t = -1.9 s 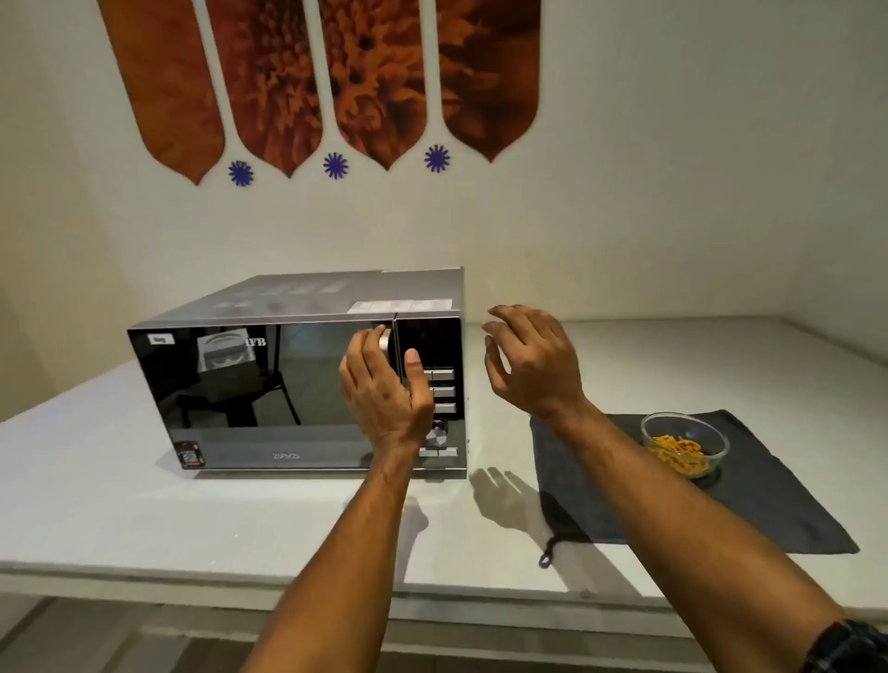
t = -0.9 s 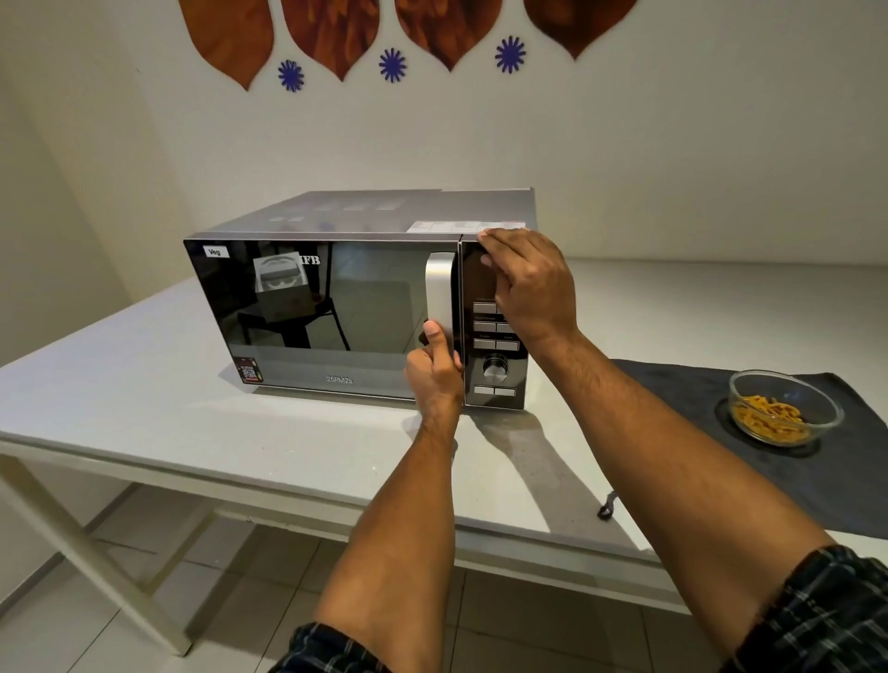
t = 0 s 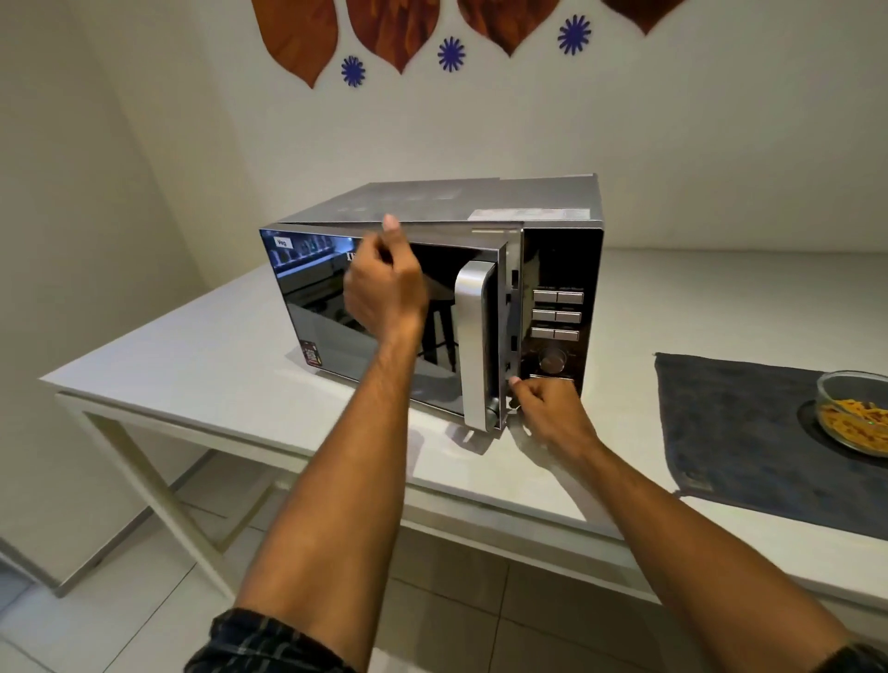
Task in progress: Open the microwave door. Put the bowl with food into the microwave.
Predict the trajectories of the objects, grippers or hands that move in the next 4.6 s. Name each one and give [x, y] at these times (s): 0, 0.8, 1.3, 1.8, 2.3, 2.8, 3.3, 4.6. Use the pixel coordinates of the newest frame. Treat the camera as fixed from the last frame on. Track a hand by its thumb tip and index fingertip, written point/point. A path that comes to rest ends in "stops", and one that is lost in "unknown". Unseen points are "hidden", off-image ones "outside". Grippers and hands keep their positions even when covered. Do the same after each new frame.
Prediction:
black glass microwave door: [382, 322] [364, 350] [305, 377] [260, 374] [192, 377] [186, 373] stops
right hand: [513, 380]/[511, 417] [443, 433]/[431, 444] [343, 451]/[341, 466] [294, 457]/[281, 471] [251, 456]/[246, 448] [227, 455]/[234, 445] [269, 430]/[286, 407] outside

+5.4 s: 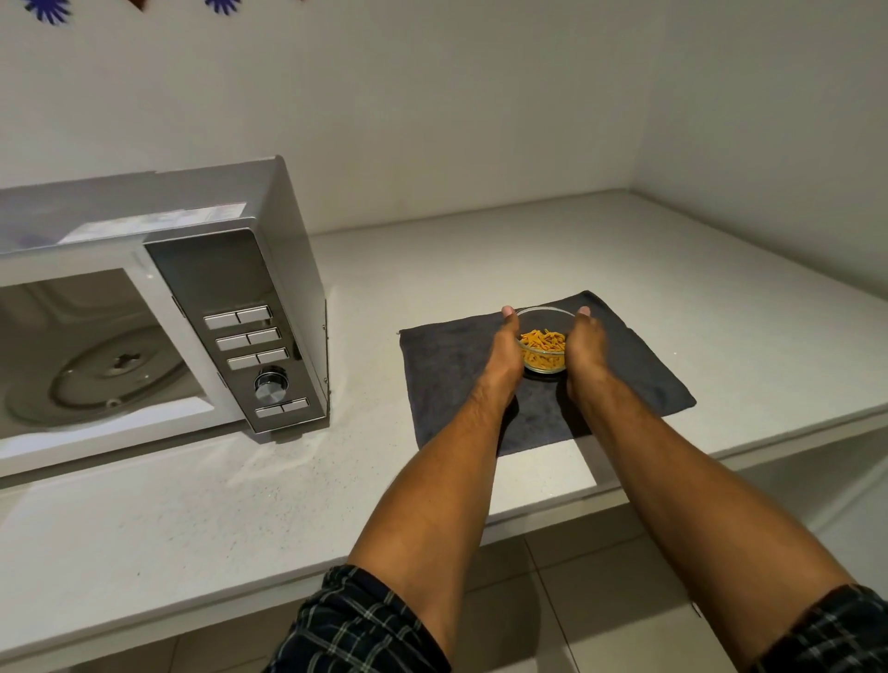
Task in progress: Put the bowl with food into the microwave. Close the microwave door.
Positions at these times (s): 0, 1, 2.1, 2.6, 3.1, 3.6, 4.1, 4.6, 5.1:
glass bowl of yellow food: [545, 341] [307, 437] [77, 387] [98, 346] [99, 345] [80, 351] stops
left hand: [504, 311]/[541, 336] [229, 430]/[263, 437] outside/[28, 372] outside/[63, 329] [14, 328]/[66, 337] outside outside outside outside
right hand: [582, 313]/[564, 322] [351, 398]/[344, 403] [98, 354]/[94, 364] [123, 309]/[125, 328] [113, 300]/[144, 312] [22, 407]/[41, 393] outside outside outside

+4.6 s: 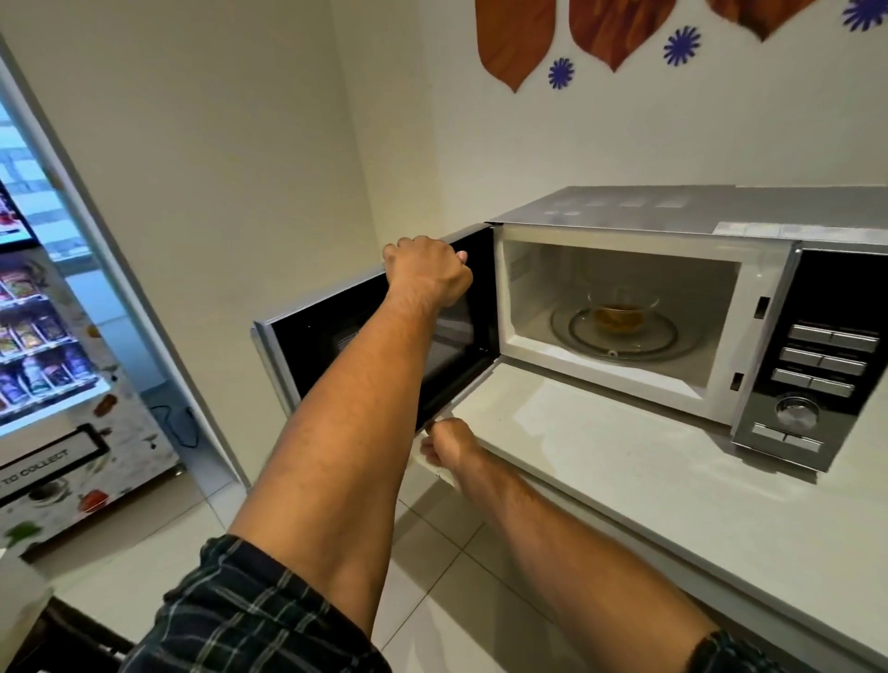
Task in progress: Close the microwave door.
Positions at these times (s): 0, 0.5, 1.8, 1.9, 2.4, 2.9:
black glass microwave door: [395, 340] [474, 368] [602, 323] [604, 322] [618, 312] [622, 306]
left hand: [456, 258]/[432, 273] [482, 260]/[477, 278] [704, 253]/[728, 297] [720, 261]/[753, 317] [746, 260]/[786, 308] [800, 300]/[755, 268]
right hand: [437, 434]/[424, 438] [501, 464]/[492, 471] [745, 258]/[747, 259] [751, 249]/[785, 257] [753, 251]/[802, 265] [867, 297]/[887, 243]

